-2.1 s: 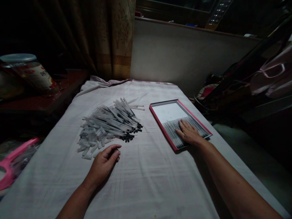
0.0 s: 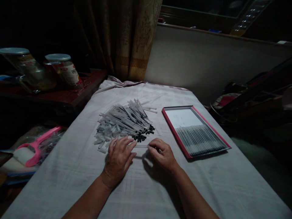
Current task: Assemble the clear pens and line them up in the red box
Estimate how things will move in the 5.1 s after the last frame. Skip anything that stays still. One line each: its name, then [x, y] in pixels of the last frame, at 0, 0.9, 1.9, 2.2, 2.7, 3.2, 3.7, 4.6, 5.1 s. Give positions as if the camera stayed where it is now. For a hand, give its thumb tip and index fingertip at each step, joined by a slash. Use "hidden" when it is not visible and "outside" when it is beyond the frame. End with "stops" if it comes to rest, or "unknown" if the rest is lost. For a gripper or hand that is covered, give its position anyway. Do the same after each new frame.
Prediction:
black ink refill: hidden [159, 136] [147, 142] hidden hidden hidden hidden hidden hidden
small black pen end plug: hidden hidden hidden hidden [149, 142] [145, 146] [146, 151] stops
right hand: [150, 146]/[149, 149] [173, 131]/[172, 134] [159, 138]/[158, 140] [151, 139]/[146, 136] [149, 143]/[147, 143] [147, 148]/[143, 147] [147, 149]/[146, 156] [148, 151]/[145, 149] [148, 151]/[144, 151]

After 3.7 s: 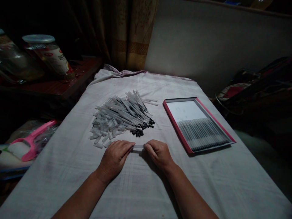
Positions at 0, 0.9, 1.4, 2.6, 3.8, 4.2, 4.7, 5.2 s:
clear pen barrel: [138, 146] [138, 144] [138, 145] [138, 149] [138, 146] [138, 151] [137, 151] [188, 131]
clear pen cap: hidden hidden hidden hidden [123, 147] [130, 151] [132, 151] [183, 122]
left hand: [131, 149]/[135, 144] [130, 148]/[135, 144] [131, 148]/[135, 144] [133, 151]/[136, 147] [124, 148]/[125, 146] [129, 151]/[131, 151] [130, 151]/[133, 148] [129, 147]/[132, 143]
right hand: [145, 144]/[145, 151] [146, 146]/[143, 144] [146, 146]/[143, 146] [143, 151]/[140, 146] [152, 147]/[149, 146] [146, 153]/[142, 154] [145, 154]/[142, 156] [193, 133]/[190, 133]

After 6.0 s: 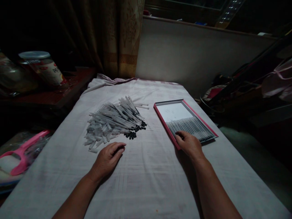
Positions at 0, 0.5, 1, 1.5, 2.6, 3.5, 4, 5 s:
clear pen barrel: hidden hidden [124, 128] [126, 144] [120, 141] [116, 138] [117, 139] [119, 141]
black ink refill: hidden hidden hidden hidden hidden [122, 128] [141, 128] [139, 132]
left hand: [122, 149]/[125, 146] [120, 147]/[122, 148] [117, 145]/[119, 150] [121, 149]/[124, 143] [115, 146]/[118, 141] [112, 143]/[115, 139] [113, 142]/[116, 139] [116, 145]/[119, 140]
right hand: [176, 135]/[174, 134] [162, 129]/[160, 128] [132, 129]/[132, 129] [133, 141]/[132, 142] [134, 130]/[131, 131] [126, 130]/[126, 132] [150, 123]/[149, 125] [148, 126]/[147, 128]

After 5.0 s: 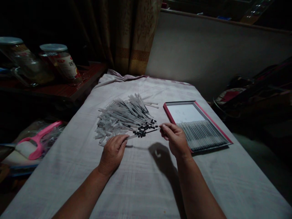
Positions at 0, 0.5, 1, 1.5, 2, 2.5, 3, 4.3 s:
clear pen barrel: [130, 137] [131, 138] [130, 136] [130, 138] [131, 138] [136, 141] [137, 142] [138, 144]
black ink refill: [151, 131] [137, 137] hidden hidden hidden hidden hidden hidden
small black pen end plug: hidden hidden hidden hidden [144, 136] [145, 139] [143, 140] [145, 143]
left hand: [126, 141]/[129, 137] [127, 143]/[130, 137] [125, 141]/[128, 137] [126, 142]/[129, 137] [127, 142]/[129, 138] [131, 146]/[133, 141] [132, 146]/[134, 142] [132, 147]/[136, 143]
right hand: [161, 125]/[159, 128] [140, 139]/[136, 136] [148, 136]/[146, 133] [145, 137]/[142, 134] [145, 137]/[144, 136] [145, 140]/[145, 138] [145, 142]/[142, 140] [146, 144]/[144, 146]

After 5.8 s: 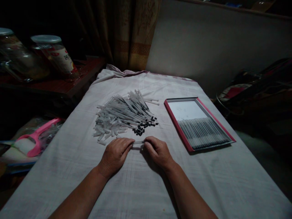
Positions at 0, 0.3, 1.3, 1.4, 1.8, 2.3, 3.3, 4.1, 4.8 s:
clear pen barrel: [138, 142] [138, 142] [149, 139] [151, 138] [151, 143] [146, 146] [192, 124] [189, 130] hidden
clear pen cap: hidden hidden hidden hidden [129, 139] [132, 145] [186, 116] hidden hidden
left hand: [131, 146]/[135, 142] [131, 146]/[135, 142] [120, 139]/[123, 134] [117, 138]/[120, 133] [126, 142]/[128, 139] [133, 147]/[134, 144] [132, 145]/[133, 134] [132, 143]/[134, 137] [130, 142]/[130, 147]
right hand: [146, 143]/[142, 143] [146, 143]/[143, 144] [159, 143]/[156, 144] [161, 142]/[158, 143] [162, 145]/[159, 145] [159, 148]/[154, 147] [193, 130]/[190, 129] [193, 132]/[189, 130] [142, 118]/[142, 119]

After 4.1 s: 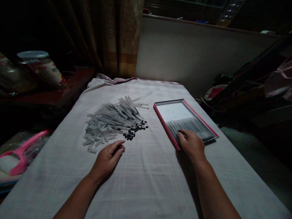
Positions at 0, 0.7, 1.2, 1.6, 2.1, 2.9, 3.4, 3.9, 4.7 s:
clear pen barrel: hidden [127, 120] [134, 129] [124, 141] [123, 140] [125, 140] [126, 142] [127, 143] [129, 144]
black ink refill: hidden hidden hidden hidden [132, 122] [144, 135] [141, 138] hidden hidden
small black pen end plug: hidden hidden hidden hidden hidden [148, 134] [148, 134] [148, 134] [138, 142]
left hand: [122, 149]/[124, 142] [120, 147]/[120, 153] [120, 148]/[122, 144] [119, 147]/[121, 143] [117, 146]/[120, 140] [117, 145]/[121, 140] [119, 148]/[124, 142] [120, 148]/[123, 143] [121, 149]/[124, 144]
right hand: [180, 132]/[177, 131] [132, 123]/[133, 124] [143, 131]/[141, 131] [134, 126]/[133, 129] [139, 122]/[138, 123] [161, 131]/[161, 132] [157, 132]/[156, 134] [149, 138]/[145, 133] [138, 141]/[137, 140]

